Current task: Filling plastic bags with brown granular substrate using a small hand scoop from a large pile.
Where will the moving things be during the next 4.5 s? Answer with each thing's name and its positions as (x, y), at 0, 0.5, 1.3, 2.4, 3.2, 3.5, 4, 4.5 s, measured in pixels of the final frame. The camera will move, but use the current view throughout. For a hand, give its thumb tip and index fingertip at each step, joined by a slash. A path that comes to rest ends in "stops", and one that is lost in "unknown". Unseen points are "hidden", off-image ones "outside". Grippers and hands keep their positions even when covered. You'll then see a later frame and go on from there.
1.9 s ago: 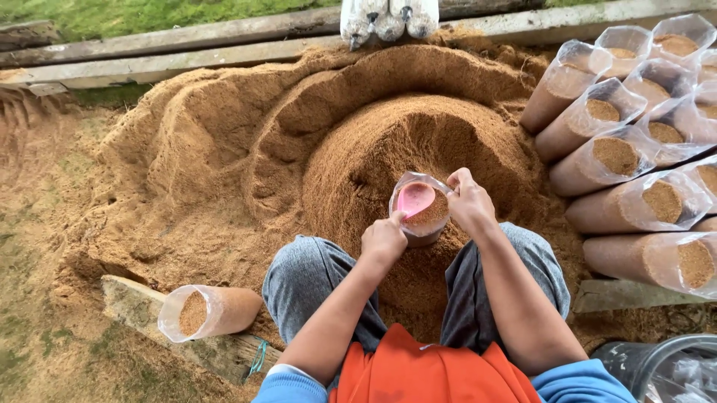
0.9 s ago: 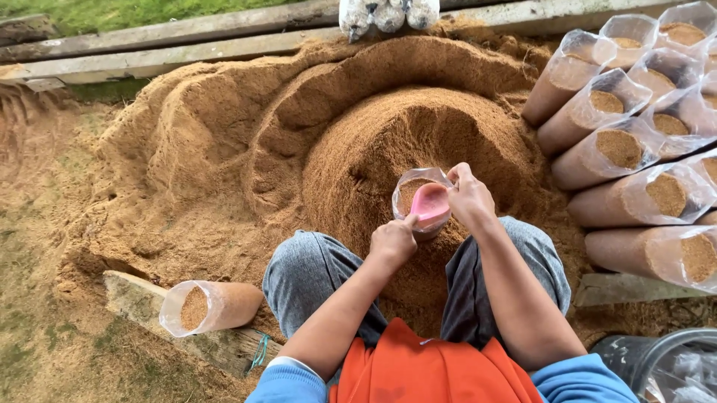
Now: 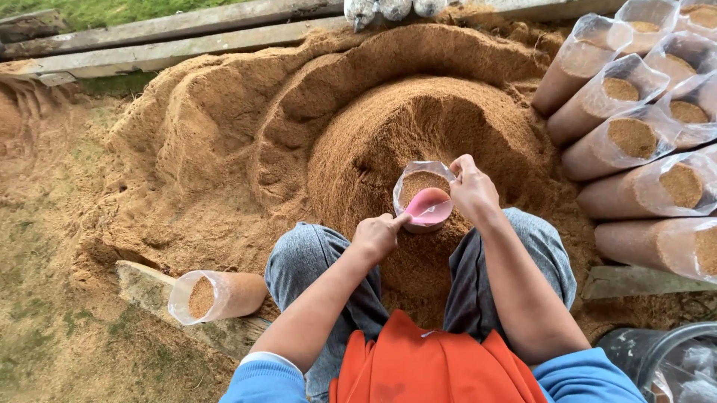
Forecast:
small pink plastic scoop: (428, 207) (428, 201) (423, 191) (414, 192) (427, 192) (435, 195) (427, 194) (423, 192)
left hand: (389, 227)/(410, 215) (397, 222)/(411, 215) (399, 216)/(413, 207) (396, 221)/(410, 212) (440, 225)/(445, 211) (403, 191)/(397, 177) (401, 195)/(402, 175) (399, 194)/(407, 184)
right hand: (453, 184)/(451, 173) (452, 184)/(449, 173) (450, 185)/(448, 175) (448, 188)/(450, 176) (449, 203)/(446, 195) (448, 216)/(454, 197) (446, 206)/(452, 212) (438, 203)/(442, 208)

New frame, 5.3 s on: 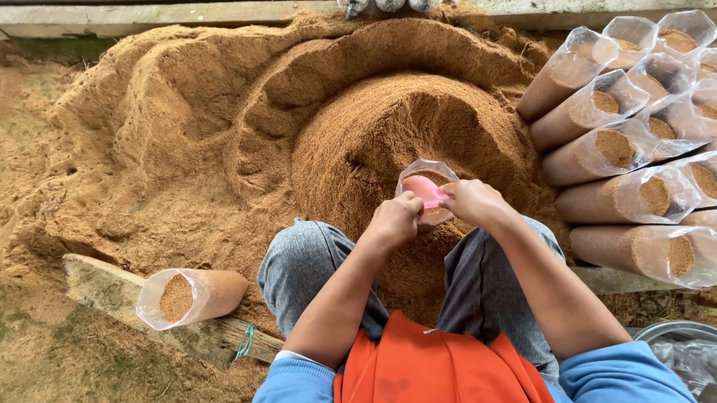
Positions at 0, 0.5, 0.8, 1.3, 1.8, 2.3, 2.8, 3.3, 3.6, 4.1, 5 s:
small pink plastic scoop: (423, 191) (433, 205) (435, 205) (440, 205) (441, 205) (435, 204) (433, 205) (428, 202) (426, 201) (426, 203) (420, 194)
left hand: (415, 216)/(418, 214) (419, 216)/(417, 218) (417, 215)/(416, 216) (412, 216)/(416, 219) (414, 215)/(417, 218) (417, 213)/(421, 217) (401, 205)/(406, 211) (400, 205)/(404, 211) (400, 200)/(405, 200) (400, 195)/(398, 165) (400, 194)/(402, 166)
right hand: (439, 203)/(440, 197) (449, 206)/(444, 197) (453, 205)/(447, 195) (463, 201)/(454, 192) (462, 200)/(454, 192) (456, 202)/(450, 195) (455, 205)/(448, 195) (450, 202)/(446, 196) (444, 203)/(439, 192) (444, 207)/(438, 194) (437, 201)/(432, 192)

